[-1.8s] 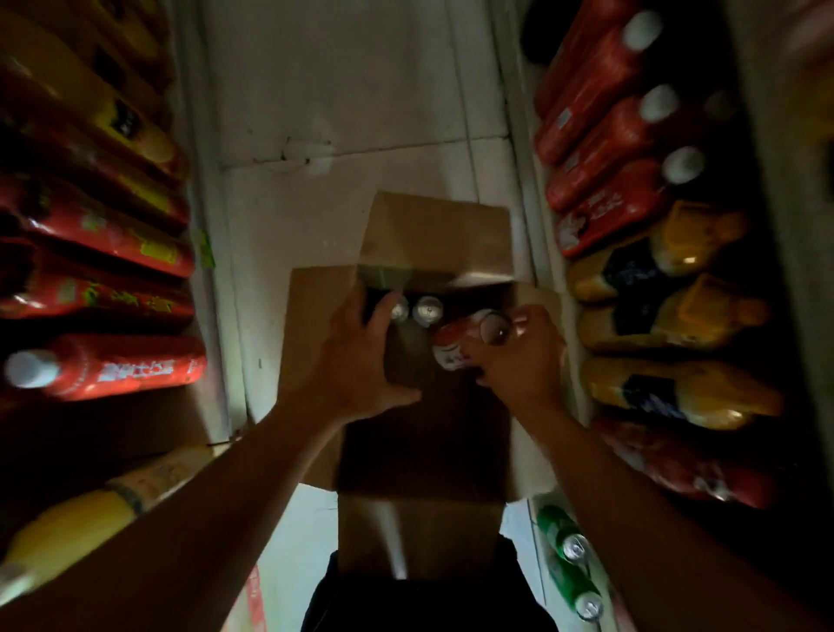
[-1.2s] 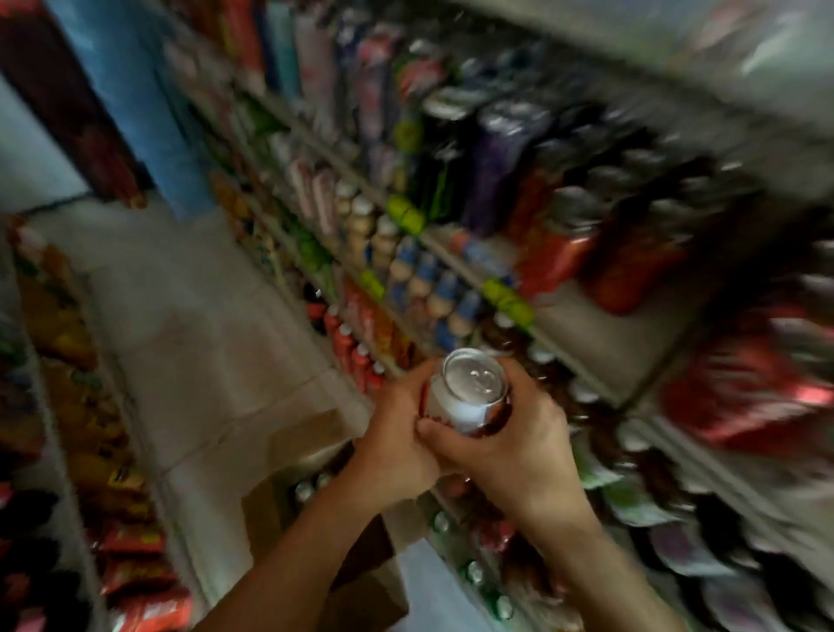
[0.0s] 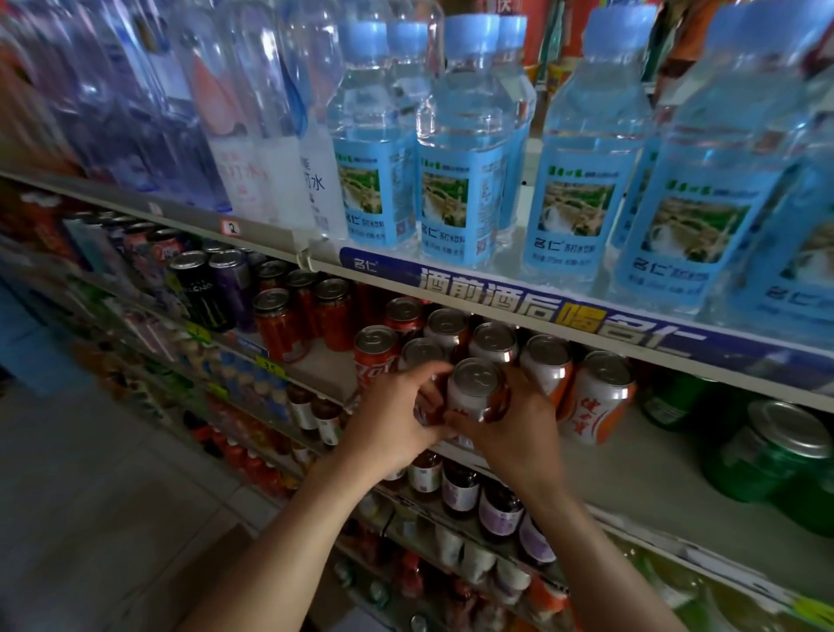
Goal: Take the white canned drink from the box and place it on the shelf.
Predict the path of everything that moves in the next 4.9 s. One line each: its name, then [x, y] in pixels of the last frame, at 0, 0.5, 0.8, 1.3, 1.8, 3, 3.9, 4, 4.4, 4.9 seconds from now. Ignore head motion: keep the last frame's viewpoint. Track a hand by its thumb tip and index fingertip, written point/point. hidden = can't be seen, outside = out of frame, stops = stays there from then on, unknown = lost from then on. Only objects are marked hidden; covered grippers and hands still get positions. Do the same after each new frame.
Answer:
white and orange drink can: [237, 610] [237, 610] [237, 610] [237, 610] [237, 610] [203, 553] [517, 427] [531, 420] stops
left hand: [459, 433]/[459, 369] [446, 421]/[465, 363] [433, 414]/[438, 372] [220, 614]/[205, 611] outside [215, 577]/[198, 557] [543, 484]/[510, 400] [535, 471]/[498, 389] [480, 433]/[479, 375] [472, 432]/[477, 376]
right hand: [445, 416]/[481, 367] [448, 416]/[493, 368] [450, 428]/[480, 395] [260, 580]/[257, 567] outside/[240, 612] [175, 558]/[194, 553] [491, 468]/[526, 402] [511, 448]/[543, 398] [511, 438]/[543, 390] [508, 442]/[558, 382]

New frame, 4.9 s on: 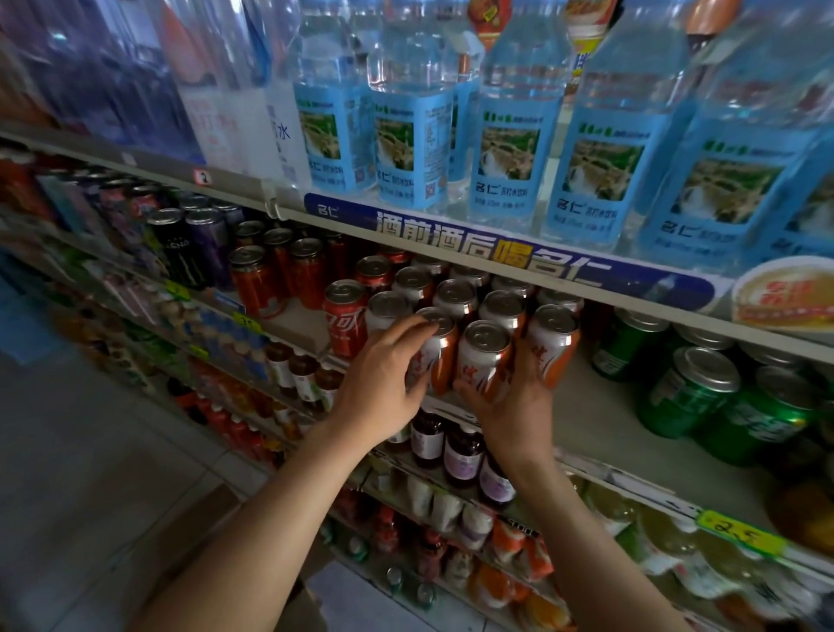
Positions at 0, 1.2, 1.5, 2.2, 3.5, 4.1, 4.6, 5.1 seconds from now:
white and orange drink can: [179, 570] [179, 570] [179, 570] [208, 585] [384, 378] [558, 372] [540, 376] [540, 378]
left hand: [428, 372]/[435, 321] [151, 604]/[146, 610] [188, 593]/[178, 582] [199, 604]/[188, 587] [399, 433]/[371, 354] [491, 376]/[506, 324] [490, 373]/[498, 332] [492, 376]/[496, 331]
right hand: [460, 381]/[507, 327] [196, 579]/[193, 561] [211, 588]/[212, 571] [209, 589]/[219, 579] [351, 414]/[379, 352] [528, 384]/[570, 330] [506, 397]/[550, 340] [506, 399]/[561, 354]

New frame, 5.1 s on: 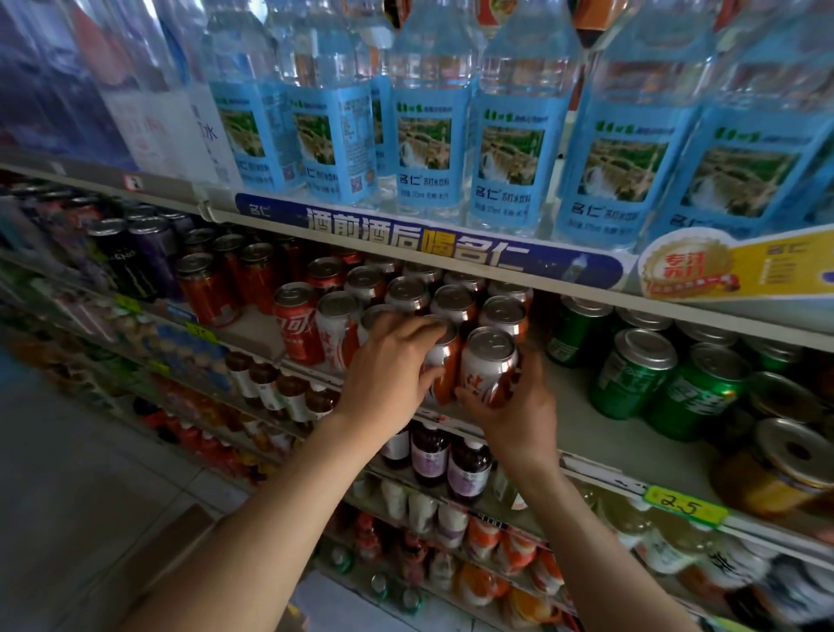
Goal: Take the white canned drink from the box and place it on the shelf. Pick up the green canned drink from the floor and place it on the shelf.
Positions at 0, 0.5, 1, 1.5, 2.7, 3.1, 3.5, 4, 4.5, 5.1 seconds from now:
green drink can: [409, 600] [409, 600] [409, 600] [409, 600] [409, 600] [409, 600] [390, 603] [358, 609] [331, 526] [604, 420]
left hand: [441, 368]/[442, 323] [397, 382]/[387, 344] [238, 619]/[227, 626] [255, 625]/[240, 613] outside outside outside outside/[341, 582] [325, 581]/[329, 527] [662, 487]/[635, 401]
right hand: [456, 390]/[508, 342] [448, 419]/[472, 391] [320, 599]/[325, 595] [266, 593]/[285, 568] [381, 625]/[400, 626] [396, 610]/[399, 592] unknown

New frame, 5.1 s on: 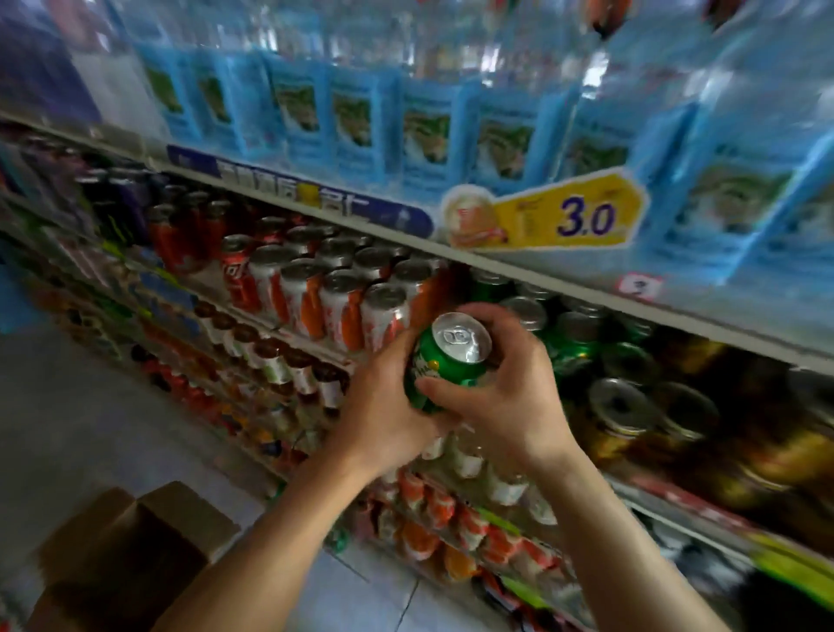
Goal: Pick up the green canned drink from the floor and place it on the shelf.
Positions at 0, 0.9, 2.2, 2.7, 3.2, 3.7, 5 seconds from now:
green drink can: [447, 361] [463, 330] stops
green drink can: [336, 537] [336, 537] [336, 537] [336, 537] [336, 537] [329, 540] [217, 342]
left hand: [466, 411]/[455, 340] [439, 312]/[466, 288] [240, 484]/[240, 476] [239, 533]/[240, 537] [289, 546]/[288, 547] [294, 561]/[294, 561] [230, 387]/[221, 333]
right hand: [421, 385]/[455, 316] [447, 315]/[460, 271] [271, 471]/[274, 468] [289, 541]/[289, 539] [325, 538]/[334, 534] [321, 545]/[331, 532] [166, 361]/[205, 316]

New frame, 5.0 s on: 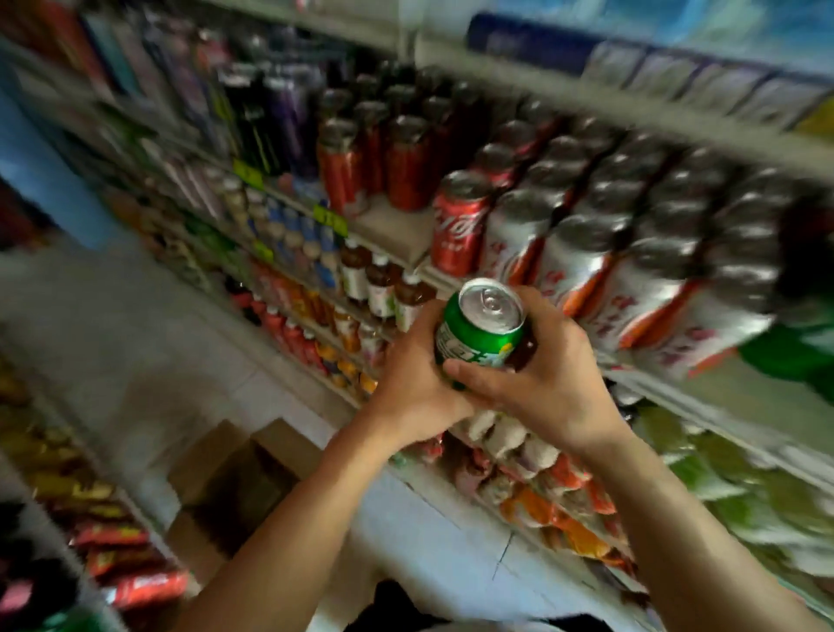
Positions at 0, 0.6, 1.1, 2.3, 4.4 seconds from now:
green drink can: [478, 331] outside outside outside hidden
left hand: [492, 392]/[478, 318] outside outside outside [367, 445]/[364, 442]
right hand: [448, 367]/[481, 299] outside outside outside [387, 439]/[394, 445]

